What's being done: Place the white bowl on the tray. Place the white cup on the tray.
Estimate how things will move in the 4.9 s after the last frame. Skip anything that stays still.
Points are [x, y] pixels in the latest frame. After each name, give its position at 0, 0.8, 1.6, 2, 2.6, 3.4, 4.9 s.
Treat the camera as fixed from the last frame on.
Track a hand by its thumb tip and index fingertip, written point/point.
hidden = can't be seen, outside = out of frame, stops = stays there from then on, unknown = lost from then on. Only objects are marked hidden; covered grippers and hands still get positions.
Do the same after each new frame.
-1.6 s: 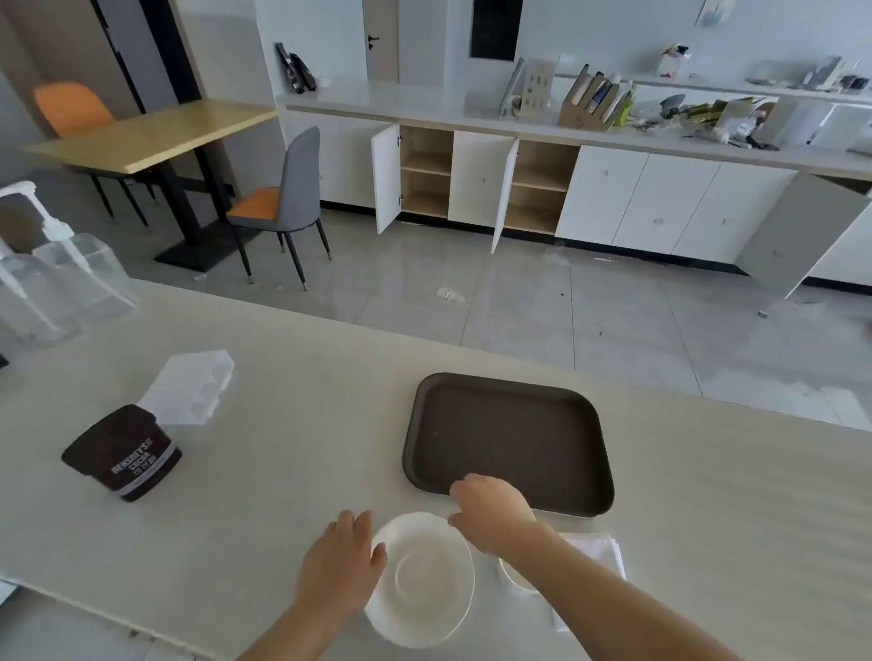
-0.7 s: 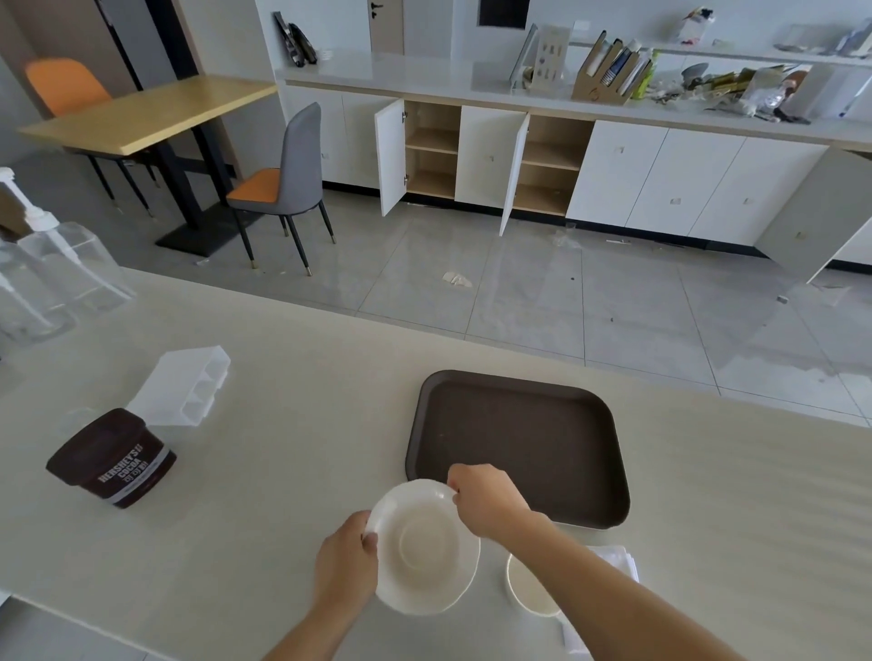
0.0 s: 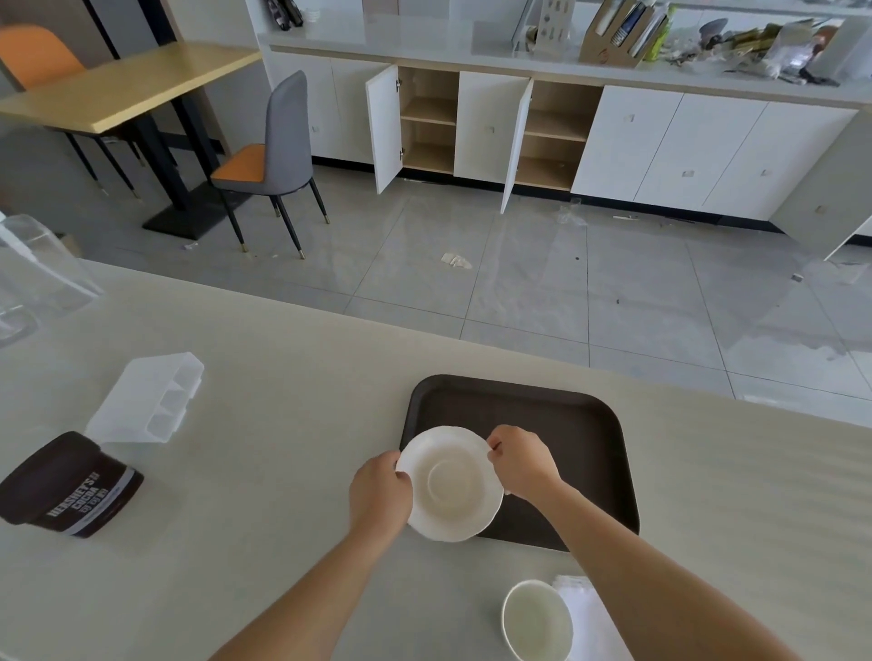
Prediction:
white cup with handle: [537, 621] [537, 621] [537, 621] [537, 621] [546, 600] [538, 472] [537, 469]
left hand: [389, 488]/[396, 486] [368, 493]/[368, 462] stops
right hand: [499, 451]/[489, 455] [498, 453]/[494, 454] [571, 564]/[566, 575] outside [589, 635]/[584, 631] [576, 480]/[568, 473] [625, 616]/[657, 611]

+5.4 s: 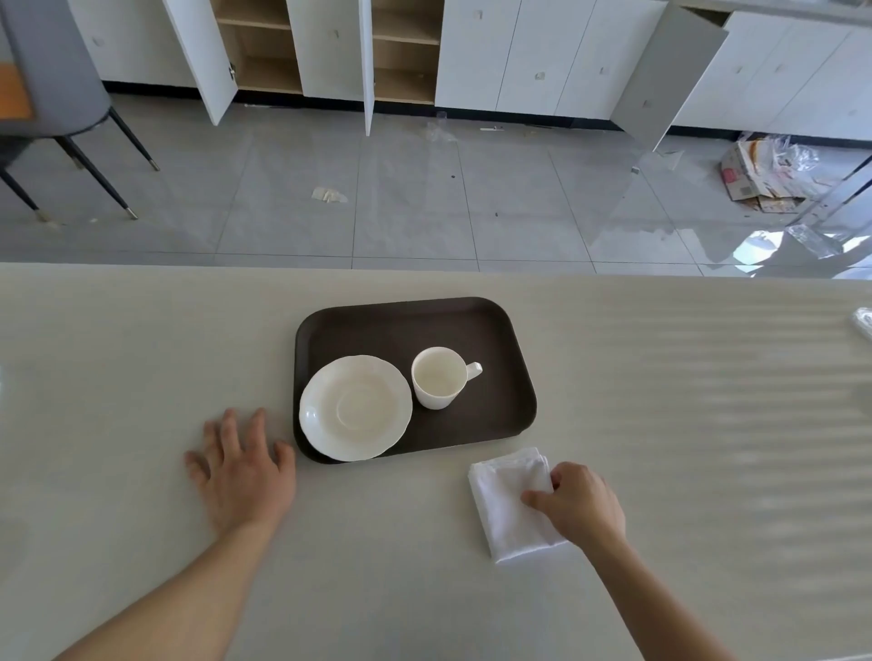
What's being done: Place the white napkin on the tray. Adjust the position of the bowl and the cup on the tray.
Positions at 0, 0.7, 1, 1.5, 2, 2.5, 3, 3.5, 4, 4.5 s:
white shallow bowl: [356, 408] [356, 408] [356, 408] [356, 408] [356, 408] [356, 408] [356, 408] [356, 408] [357, 407] [355, 389]
folded white napkin: [516, 504] [562, 405] [533, 347] [501, 346] [500, 356] [482, 354] stops
right hand: [531, 492]/[554, 501] [572, 402]/[591, 412] [547, 349]/[576, 331] [518, 358]/[537, 348] [526, 373]/[535, 368] [530, 369]/[535, 359] [478, 323]/[480, 321] [394, 340]/[399, 339] [374, 358]/[375, 360] [381, 339]/[376, 347]

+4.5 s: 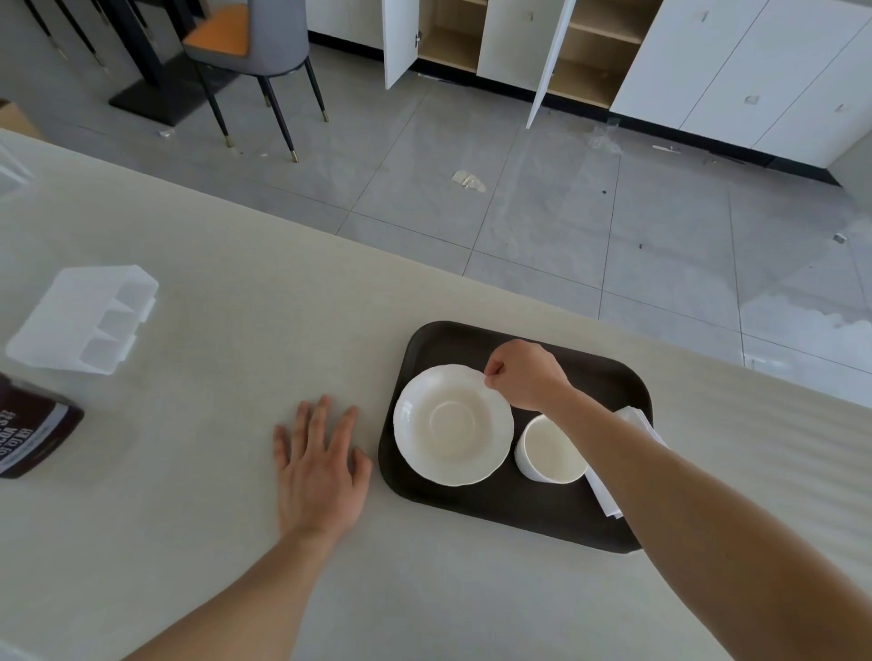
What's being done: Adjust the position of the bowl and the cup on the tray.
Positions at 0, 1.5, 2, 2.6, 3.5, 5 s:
white shallow bowl: [452, 424] [456, 370] stops
white cup with handle: [550, 450] [550, 450] [550, 450] [552, 449] [558, 376] [550, 376]
right hand: [496, 377]/[487, 383] [514, 366]/[508, 364] [558, 361]/[545, 361] [593, 460]/[587, 449] [574, 402]/[573, 419] [542, 404]/[546, 423]

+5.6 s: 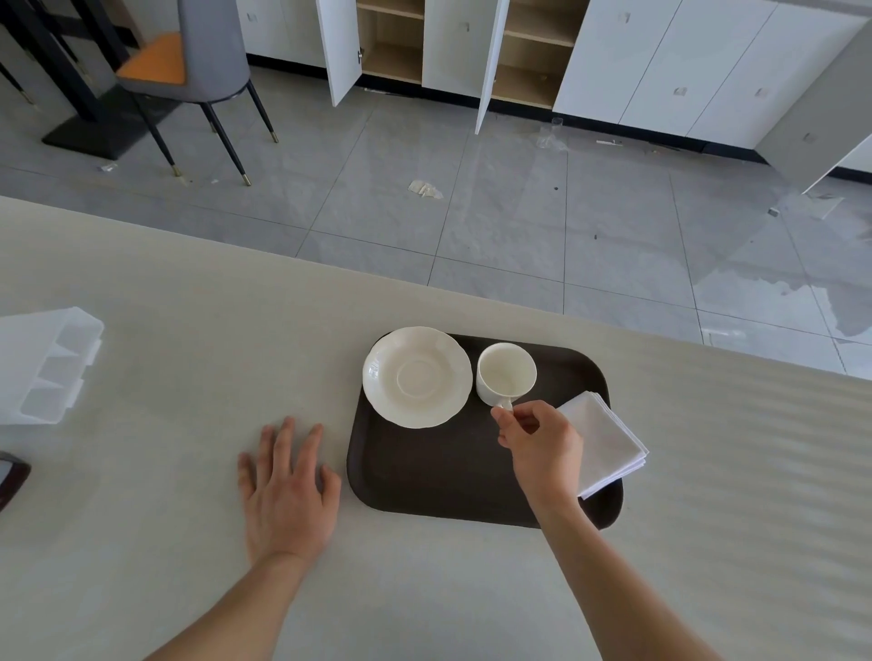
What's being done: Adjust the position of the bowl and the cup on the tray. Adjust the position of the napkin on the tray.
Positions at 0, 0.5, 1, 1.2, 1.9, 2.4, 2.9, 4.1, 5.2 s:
folded white napkin: [601, 443] [601, 443] [601, 443] [609, 446] [637, 468] [658, 478] [653, 458] [656, 409] [651, 385]
left hand: [321, 473]/[313, 436] [320, 474]/[312, 437] [321, 473]/[312, 436] [322, 475]/[313, 438] [327, 473]/[312, 435] [536, 503]/[532, 472] [536, 502]/[542, 489] [549, 469]/[552, 444] [552, 465]/[544, 416]
right hand: [497, 405]/[505, 418] [517, 407]/[522, 422] [626, 427]/[645, 410] [624, 439]/[624, 446] [606, 457]/[604, 473] [602, 486]/[605, 450] [605, 493]/[614, 489] [597, 456]/[606, 452] [593, 446]/[599, 433]

